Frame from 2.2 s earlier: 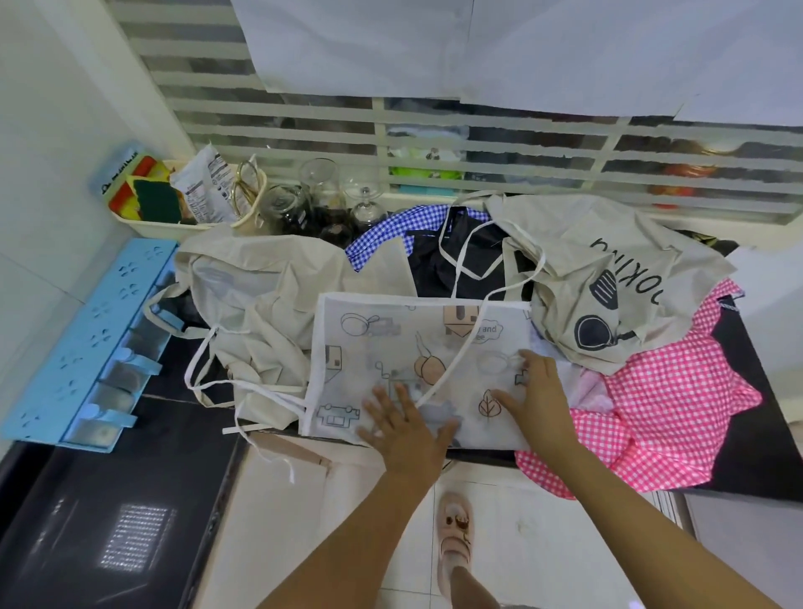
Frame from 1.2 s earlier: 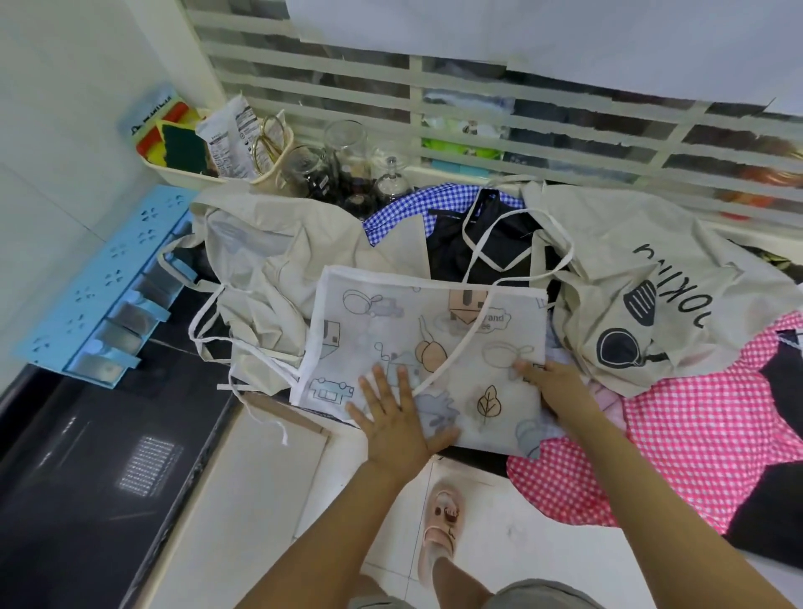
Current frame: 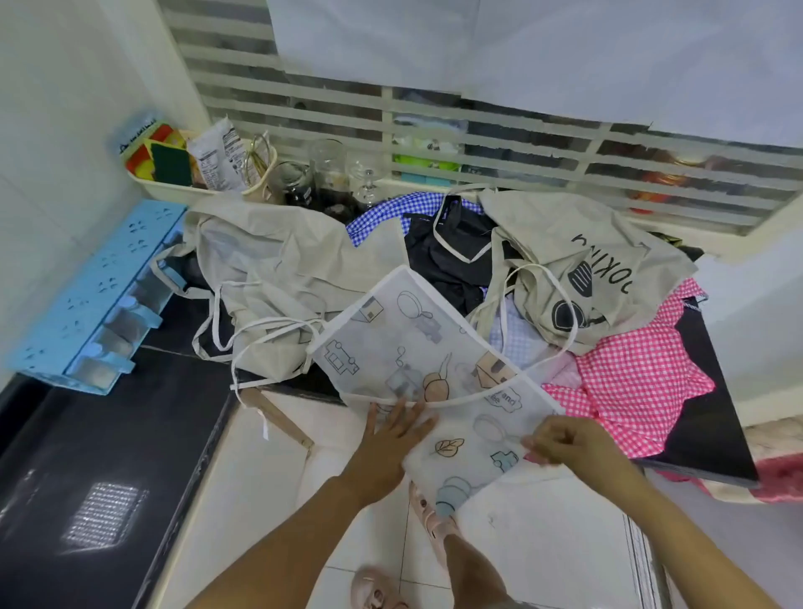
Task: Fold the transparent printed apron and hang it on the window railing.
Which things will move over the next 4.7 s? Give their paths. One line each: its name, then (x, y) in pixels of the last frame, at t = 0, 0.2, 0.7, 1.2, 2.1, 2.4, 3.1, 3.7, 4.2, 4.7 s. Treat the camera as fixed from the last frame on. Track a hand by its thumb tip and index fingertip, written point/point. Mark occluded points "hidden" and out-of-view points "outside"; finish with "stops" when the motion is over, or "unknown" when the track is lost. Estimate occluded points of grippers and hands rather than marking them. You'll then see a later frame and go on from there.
transparent printed apron: (435, 389) (430, 390) (411, 356) (396, 341) (389, 370) (378, 367) (406, 352) (422, 174) (444, 310) (449, 311)
left hand: (392, 460)/(435, 413) (392, 447)/(439, 410) (378, 401)/(377, 389) (368, 389)/(376, 383) (338, 392)/(343, 395) (326, 395)/(331, 405) (337, 338)/(361, 341) (372, 210)/(391, 198) (448, 386)/(444, 389) (394, 278)/(412, 286)
right hand: (520, 439)/(531, 450) (523, 487)/(473, 400) (483, 336)/(470, 335) (441, 322)/(433, 328) (436, 336)/(437, 342) (417, 321)/(427, 316) (449, 331)/(440, 326) (493, 155)/(488, 154) (448, 391)/(438, 358) (424, 381)/(432, 359)

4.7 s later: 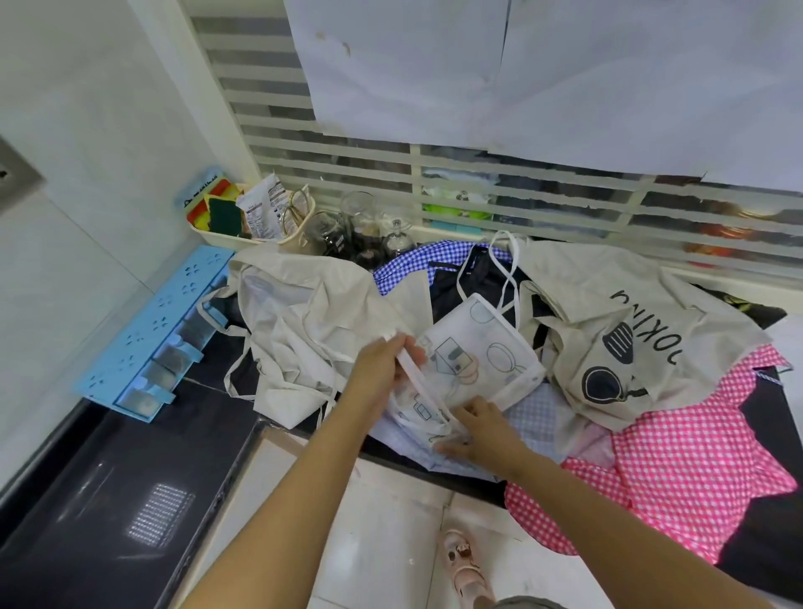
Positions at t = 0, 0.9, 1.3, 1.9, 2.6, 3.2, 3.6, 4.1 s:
transparent printed apron: (460, 373) (461, 376) (464, 356) (467, 368) (463, 368) stops
left hand: (402, 337)/(418, 347) (427, 346)/(438, 336) (509, 381)/(480, 376) (464, 361)/(470, 370) (453, 382)/(441, 383) (451, 374)/(453, 368) (433, 377)/(438, 385) (417, 382)/(447, 385)
right hand: (429, 446)/(447, 416) (464, 376)/(457, 371) (485, 367)/(472, 361) (485, 353)/(472, 363) (457, 380)/(473, 401) (463, 378)/(468, 375) (395, 429)/(451, 376) (403, 444)/(445, 398)

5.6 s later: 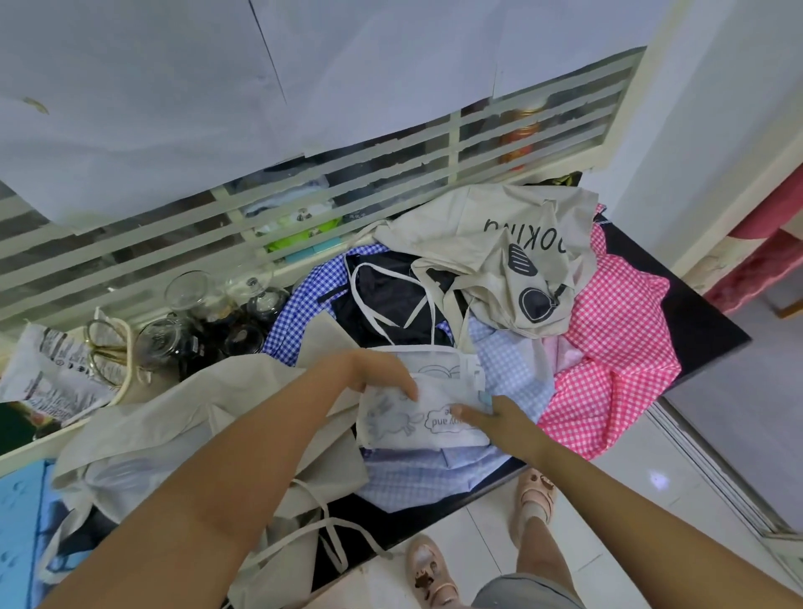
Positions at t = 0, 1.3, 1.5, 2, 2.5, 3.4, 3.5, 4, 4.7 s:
transparent printed apron: (424, 402) (424, 385) (424, 387) (424, 393) (420, 380) (407, 394) (411, 400) (403, 405) (401, 406)
left hand: (418, 400)/(411, 404) (376, 371)/(367, 361) (376, 380)/(361, 365) (366, 399)/(370, 381) (371, 329)/(384, 338) (350, 360)/(362, 301) (372, 407)/(394, 347) (391, 476)/(415, 411) (407, 475)/(413, 411)
right hand: (451, 410)/(448, 409) (464, 370)/(474, 384) (468, 364)/(478, 377) (456, 379)/(480, 363) (451, 412)/(449, 372) (425, 408)/(416, 372) (427, 413)/(419, 382) (408, 382)/(416, 356) (496, 352)/(488, 318)

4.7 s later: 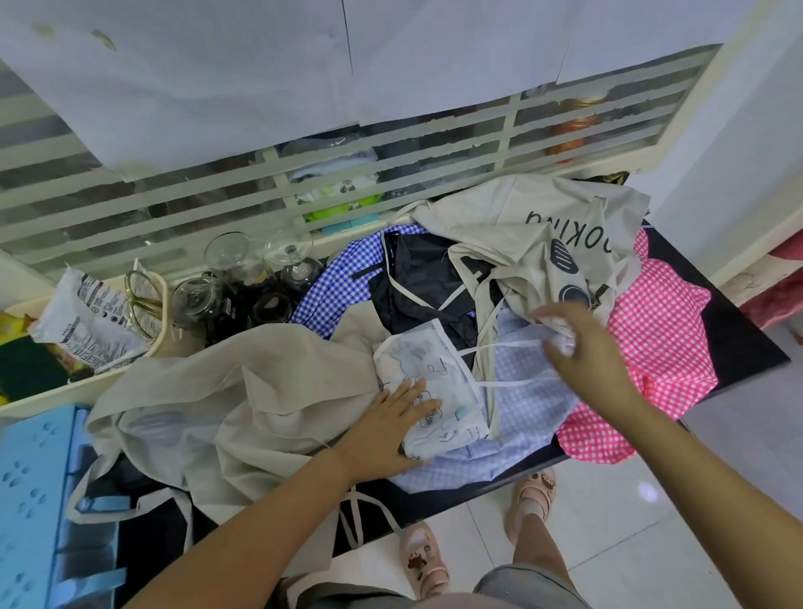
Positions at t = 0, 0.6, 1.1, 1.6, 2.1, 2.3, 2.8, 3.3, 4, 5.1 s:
transparent printed apron: (432, 389) (423, 375) (418, 372) (415, 370) (414, 372) (412, 372) (413, 371) (423, 358) (430, 354) (462, 348)
left hand: (430, 458)/(440, 395) (421, 414)/(424, 380) (411, 393)/(401, 397) (405, 373)/(400, 371) (401, 376)/(396, 373) (401, 377)/(396, 376) (404, 371)/(394, 369) (412, 356)/(407, 353) (445, 361)/(406, 348) (459, 341)/(455, 350)
right hand: (535, 344)/(532, 310) (454, 419)/(429, 390) (433, 387)/(438, 385) (436, 378)/(427, 366) (427, 405)/(423, 374) (436, 425)/(422, 372) (455, 409)/(424, 374) (425, 366)/(433, 360) (431, 350)/(447, 334) (459, 312)/(473, 304)

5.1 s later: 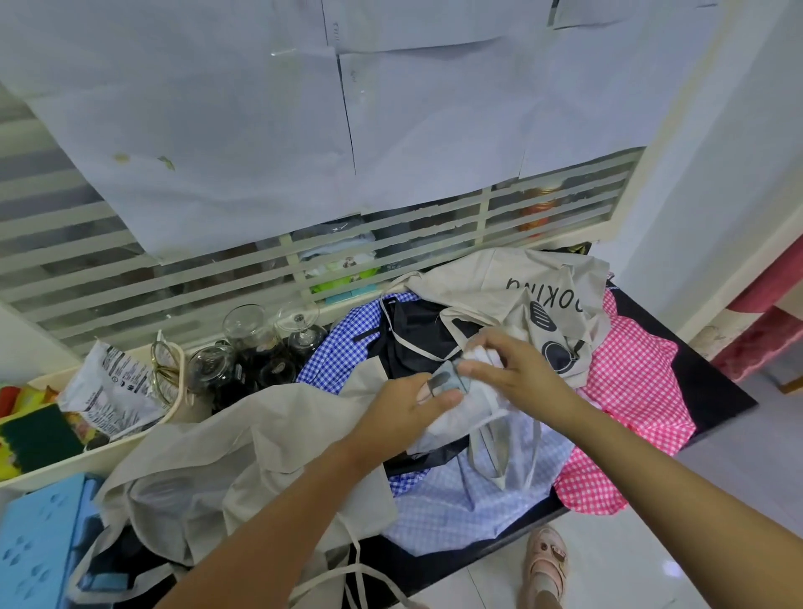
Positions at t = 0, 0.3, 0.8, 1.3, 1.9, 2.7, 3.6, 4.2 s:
transparent printed apron: (457, 399) (451, 373) (437, 358) (452, 352) (454, 367) (457, 372) (396, 340) (477, 391)
left hand: (454, 394)/(451, 402) (445, 359)/(438, 377) (427, 349)/(430, 365) (458, 354)/(474, 367) (431, 338)/(456, 359) (455, 361)/(479, 362) (374, 323)/(409, 332) (482, 405)/(477, 393)
right hand: (452, 367)/(464, 360) (478, 354)/(485, 350) (454, 376)/(462, 384) (477, 425)/(456, 366) (451, 387)/(440, 374) (478, 382)/(454, 323) (487, 391)/(448, 401) (484, 296)/(478, 321)

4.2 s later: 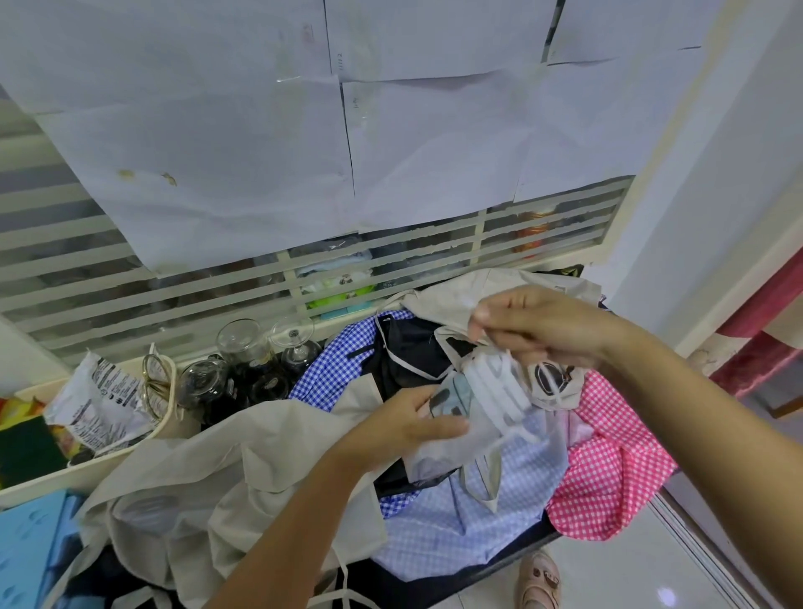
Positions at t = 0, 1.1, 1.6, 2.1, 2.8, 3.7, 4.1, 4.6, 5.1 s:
transparent printed apron: (469, 412) (376, 339) (437, 371) (478, 403) (451, 413) (421, 251) (445, 171) (473, 57) outside
left hand: (474, 426)/(470, 414) (363, 346)/(400, 328) (454, 400)/(446, 357) (484, 395)/(463, 405) (424, 381)/(406, 406) (371, 234)/(397, 204) (470, 112)/(438, 146) (484, 40)/(473, 40) outside
right hand: (477, 317)/(472, 342) (514, 320)/(494, 325) (458, 400)/(438, 411) (460, 357)/(455, 376) (461, 387)/(455, 390) (463, 216)/(438, 217) (471, 104)/(471, 135) (524, 2)/outside outside

